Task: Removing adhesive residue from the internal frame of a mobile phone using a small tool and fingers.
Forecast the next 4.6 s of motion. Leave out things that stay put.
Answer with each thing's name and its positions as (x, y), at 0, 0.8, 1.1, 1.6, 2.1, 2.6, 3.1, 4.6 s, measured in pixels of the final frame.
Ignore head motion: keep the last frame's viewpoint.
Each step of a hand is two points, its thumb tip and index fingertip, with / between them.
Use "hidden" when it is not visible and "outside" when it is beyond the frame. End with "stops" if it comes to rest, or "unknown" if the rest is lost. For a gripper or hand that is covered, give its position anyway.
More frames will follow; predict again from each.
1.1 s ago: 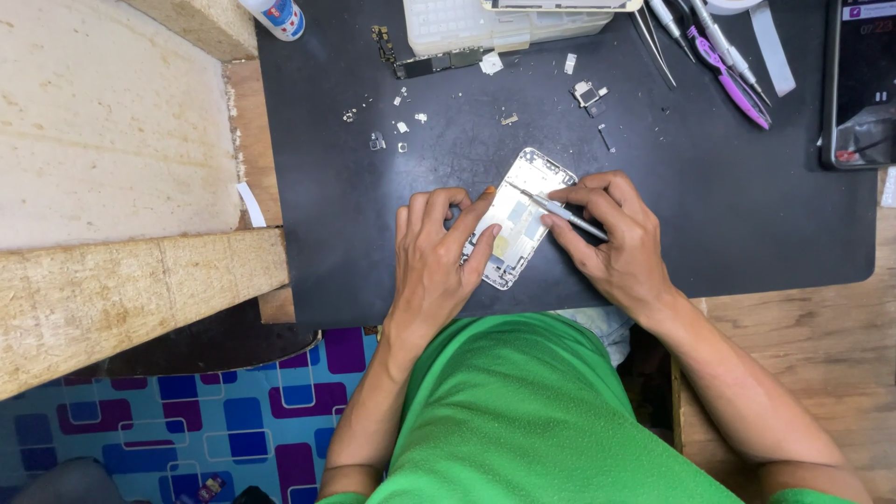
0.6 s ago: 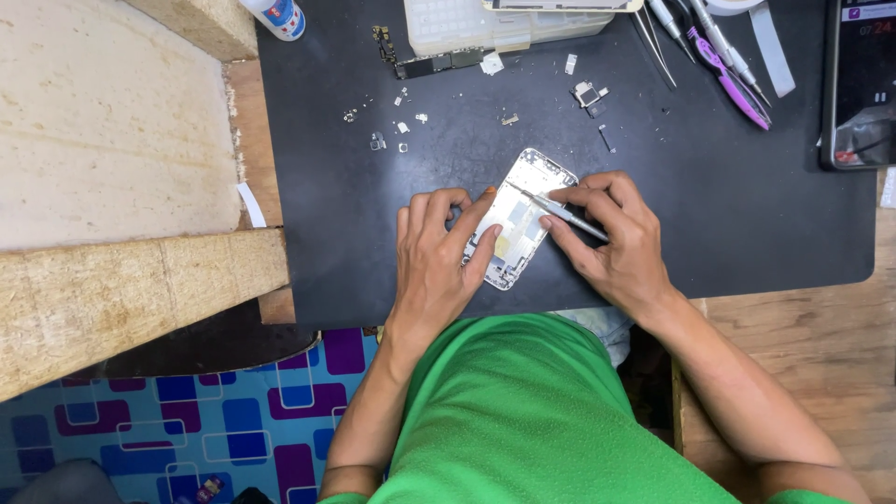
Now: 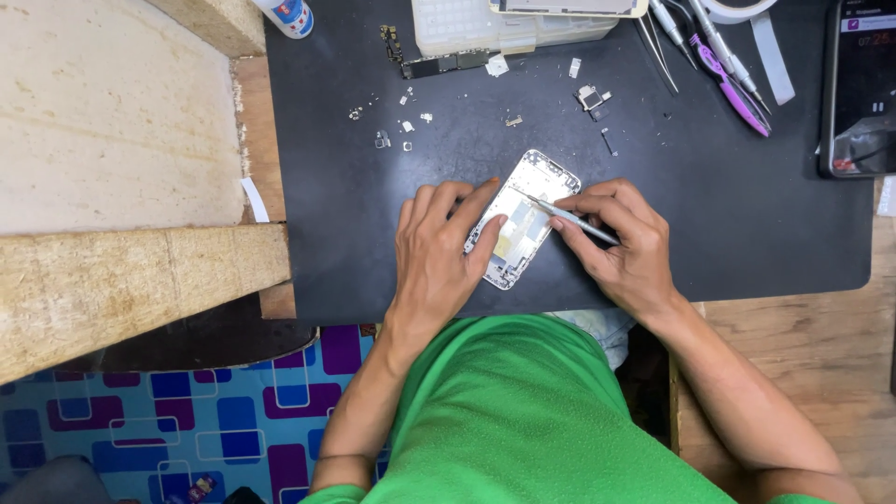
silver precision screwdriver: (566, 216) (565, 218) (565, 219) (554, 228) stops
left hand: (501, 216)/(498, 186) (480, 156)/(492, 151) (478, 159)/(491, 147) (485, 214)/(491, 202) stops
right hand: (552, 217)/(559, 201) (553, 219)/(559, 203) (553, 217)/(558, 201) (543, 227)/(545, 216) stops

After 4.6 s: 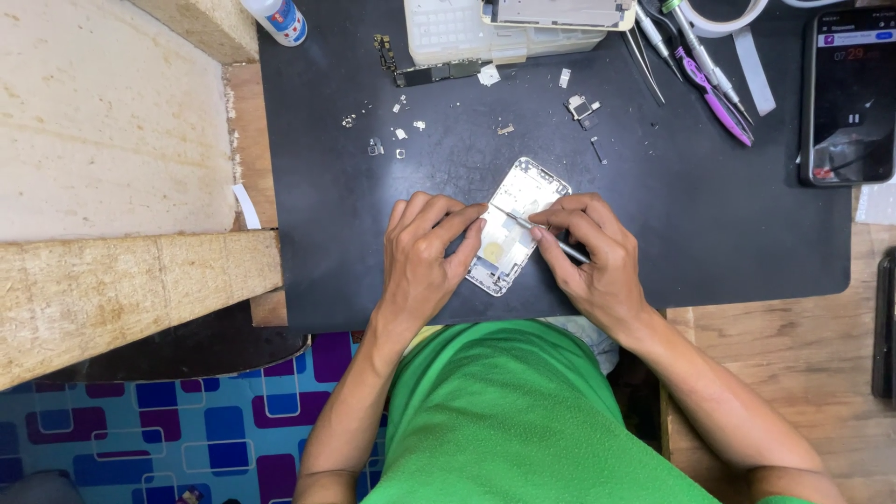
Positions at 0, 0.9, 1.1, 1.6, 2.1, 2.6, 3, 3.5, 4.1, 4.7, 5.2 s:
silver precision screwdriver: (540, 232) (539, 233) (539, 232) (540, 232) (540, 237) (545, 238) (543, 237) (546, 235) (544, 231) (551, 238) (566, 229)
left hand: (479, 220)/(486, 211) (479, 220)/(485, 211) (477, 220)/(486, 210) (477, 219)/(485, 209) (483, 218)/(489, 208) (468, 203)/(474, 200) (462, 196)/(467, 192) (467, 173)/(473, 165) (470, 204)/(481, 191) (498, 216)/(497, 208) (501, 208)/(502, 209)
right hand: (532, 228)/(535, 220) (528, 234)/(529, 214) (528, 233)/(528, 216) (531, 233)/(532, 218) (529, 237)/(531, 223) (533, 236)/(536, 221) (532, 235)/(535, 220) (536, 234)/(539, 219) (537, 228)/(538, 217) (543, 233)/(544, 223) (554, 225)/(559, 212)

